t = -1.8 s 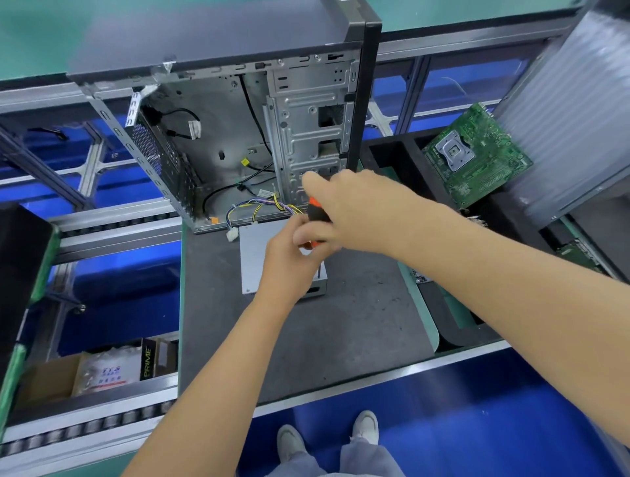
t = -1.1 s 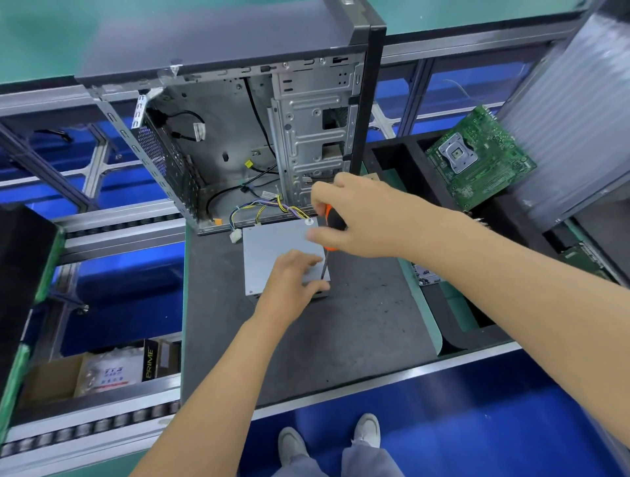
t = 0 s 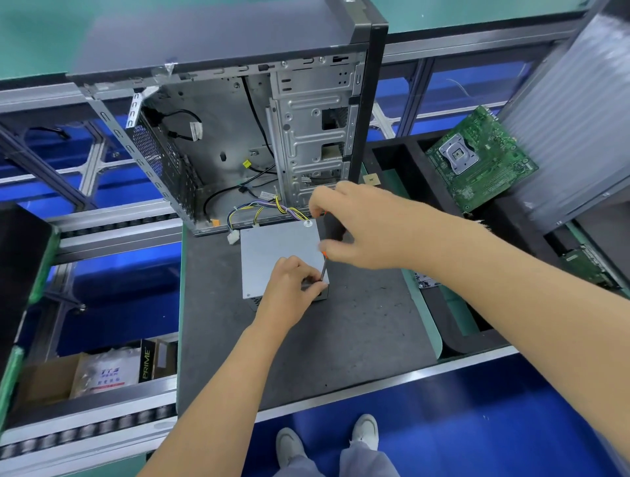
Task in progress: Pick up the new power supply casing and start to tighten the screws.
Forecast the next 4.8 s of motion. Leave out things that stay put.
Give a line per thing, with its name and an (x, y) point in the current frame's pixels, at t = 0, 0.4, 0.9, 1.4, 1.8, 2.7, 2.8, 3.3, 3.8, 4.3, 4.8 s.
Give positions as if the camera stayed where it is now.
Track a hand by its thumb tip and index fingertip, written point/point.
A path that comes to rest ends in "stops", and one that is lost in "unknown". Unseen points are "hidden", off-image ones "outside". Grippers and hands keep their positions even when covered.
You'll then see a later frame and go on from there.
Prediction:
orange and black screwdriver: (329, 236) (327, 240) (330, 242) (324, 232) (320, 235) (325, 240) (325, 234) (325, 241) (321, 234) (339, 237) (401, 217)
left hand: (323, 280)/(319, 282) (324, 279)/(321, 279) (323, 281)/(319, 278) (325, 273)/(317, 253) (338, 247)/(327, 224) (342, 252)/(332, 227) (337, 255)/(338, 231) (344, 255)/(327, 232) (340, 257)/(333, 246) (317, 285)/(317, 277) (328, 285)/(330, 290)
right hand: (318, 241)/(324, 217) (313, 234)/(328, 208) (309, 234)/(335, 208) (301, 236)/(321, 213) (308, 231)/(313, 211) (311, 225)/(319, 202) (322, 233)/(312, 211) (309, 229)/(317, 209) (304, 229)/(318, 208) (330, 218)/(337, 206) (409, 191)/(421, 186)

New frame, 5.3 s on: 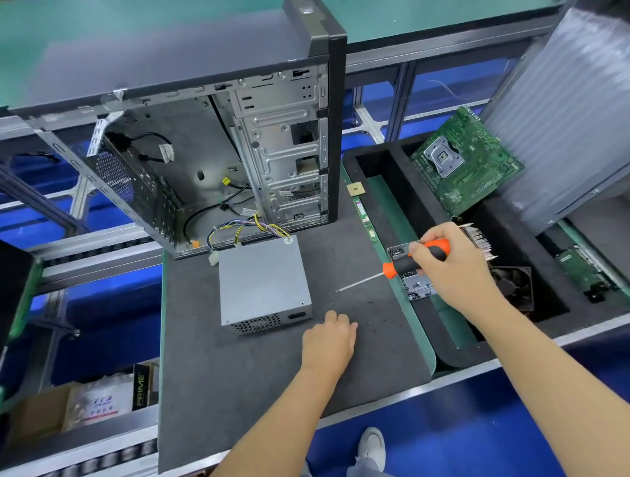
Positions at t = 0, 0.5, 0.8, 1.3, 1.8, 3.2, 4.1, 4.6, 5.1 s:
orange and black screwdriver: (401, 266) (363, 232) (348, 223) (280, 201) (245, 216) (270, 221) (269, 221) (262, 214) (268, 211)
grey metal power supply: (264, 283) (265, 282) (267, 285) (264, 291) (259, 313) stops
left hand: (353, 320)/(337, 324) (277, 247)/(273, 243) (285, 241)/(288, 234) (293, 247)/(287, 248) (278, 248)/(266, 231) (294, 226)/(282, 208) (292, 228)/(282, 216) (285, 227)/(272, 213) (282, 221)/(278, 211)
right hand: (412, 244)/(422, 246) (376, 212)/(391, 215) (361, 204)/(375, 209) (250, 202)/(290, 174) (232, 224)/(236, 202) (257, 207)/(263, 192) (262, 191)/(257, 177) (244, 203)/(261, 191) (246, 212)/(252, 187)

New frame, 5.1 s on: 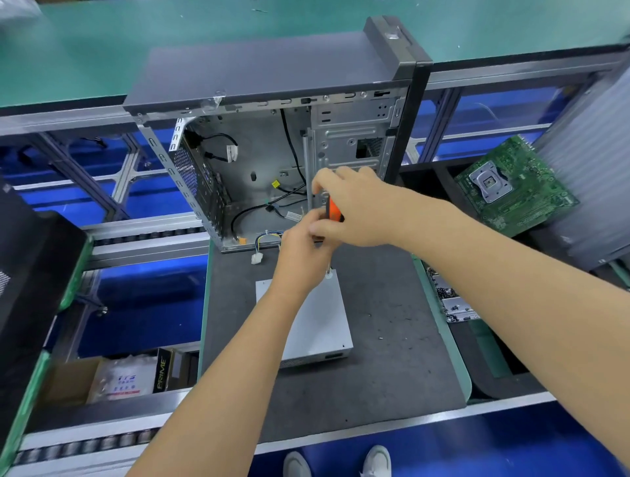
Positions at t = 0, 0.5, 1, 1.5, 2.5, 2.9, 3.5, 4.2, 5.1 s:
orange and black screwdriver: (333, 221) (327, 223) (336, 220) (334, 226) (332, 221) (336, 220) (337, 225) (337, 226) (353, 231)
left hand: (342, 233)/(341, 222) (350, 233)/(331, 219) (340, 236)/(339, 220) (352, 237)/(341, 217) (344, 237)/(345, 226) (343, 237)/(340, 221) (349, 242)/(341, 222) (351, 241)/(346, 223) (324, 272)/(325, 268)
right hand: (315, 221)/(321, 197) (319, 215)/(329, 199) (322, 217)/(330, 200) (331, 206)/(332, 201) (328, 209)/(331, 202) (326, 228)/(326, 210) (330, 210)/(326, 200) (335, 213)/(322, 202) (342, 220)/(359, 203)

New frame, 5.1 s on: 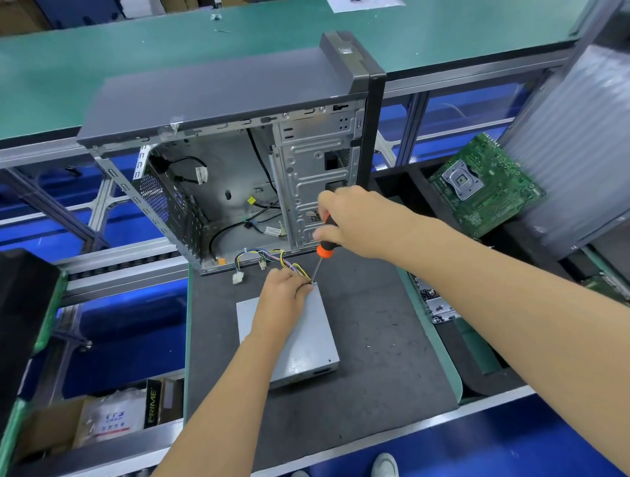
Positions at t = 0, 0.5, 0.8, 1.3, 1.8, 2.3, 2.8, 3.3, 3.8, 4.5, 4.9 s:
orange and black screwdriver: (327, 245) (320, 252) (319, 250) (363, 203) (397, 231) (377, 234) (288, 268) (280, 263) (260, 263) (210, 271) (229, 261)
left hand: (306, 286)/(306, 282) (307, 288)/(305, 285) (307, 288)/(304, 286) (315, 284)/(313, 285) (349, 325)/(357, 318) (361, 328)/(357, 326) (239, 316)/(230, 296) (244, 304)/(247, 298) (245, 304)/(247, 298) (245, 308)/(232, 288) (223, 261)/(224, 238)
right hand: (314, 235)/(330, 216) (298, 245)/(327, 215) (298, 247)/(321, 215) (362, 184)/(373, 177) (400, 215)/(414, 209) (382, 217)/(395, 213) (291, 250)/(304, 250) (279, 248)/(293, 244) (249, 246)/(272, 234) (174, 250)/(195, 229) (190, 230)/(224, 226)

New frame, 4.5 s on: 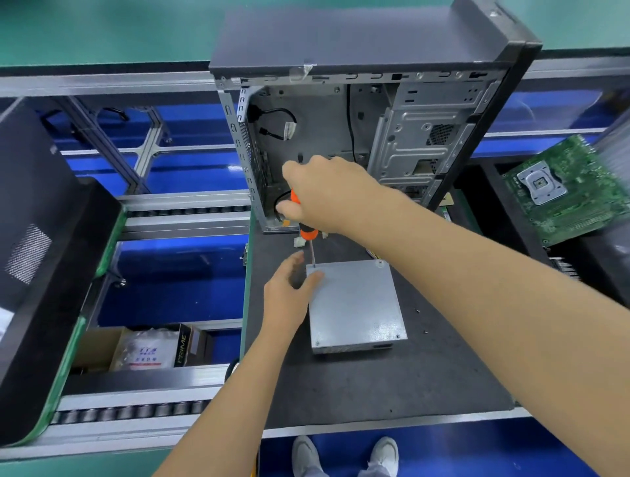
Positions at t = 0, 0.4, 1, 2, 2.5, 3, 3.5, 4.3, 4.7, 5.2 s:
orange and black screwdriver: (307, 226) (326, 219) (320, 208) (319, 211) (315, 214) (322, 220) (325, 216) (322, 222) (318, 217) (314, 217)
left hand: (316, 270)/(303, 249) (317, 219)/(321, 196) (322, 223)/(325, 200) (329, 225)/(338, 202) (335, 229)/(330, 216) (331, 236)/(330, 217) (326, 229)/(326, 204) (337, 231)/(318, 210) (341, 226)/(328, 208) (326, 232)/(324, 219)
right hand: (278, 198)/(300, 181) (302, 180)/(329, 183) (304, 202)/(314, 179) (311, 194)/(322, 183) (307, 206)/(322, 190) (316, 207)/(317, 194) (336, 208)/(318, 197) (302, 195)/(324, 182) (293, 205)/(320, 183) (284, 211)/(304, 191)

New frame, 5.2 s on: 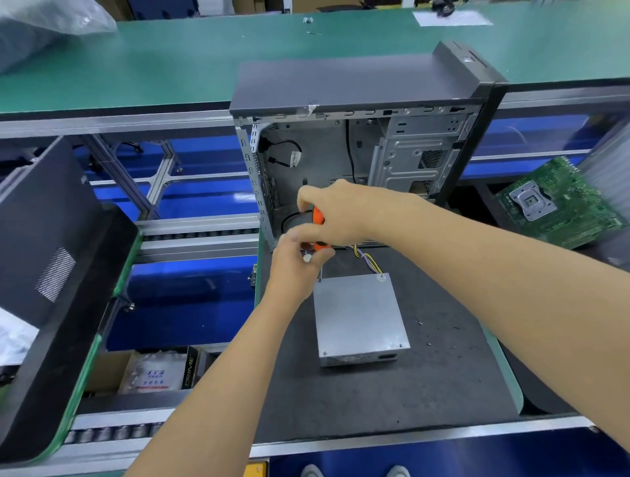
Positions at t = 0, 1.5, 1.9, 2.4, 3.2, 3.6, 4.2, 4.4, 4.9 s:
left hand: (330, 247)/(328, 235) (335, 244)/(331, 237) (331, 245)/(334, 235) (333, 245)/(335, 232) (345, 245)/(333, 232) (338, 244)/(335, 237) (338, 244)/(322, 238) (333, 245)/(328, 230) (331, 244)/(329, 232)
right hand: (292, 228)/(310, 211) (316, 233)/(316, 221) (318, 226)/(317, 218) (326, 230)/(318, 217) (312, 215)/(339, 206) (307, 230)/(318, 212) (302, 213)/(327, 201) (327, 223)/(321, 206) (319, 220)/(315, 211)

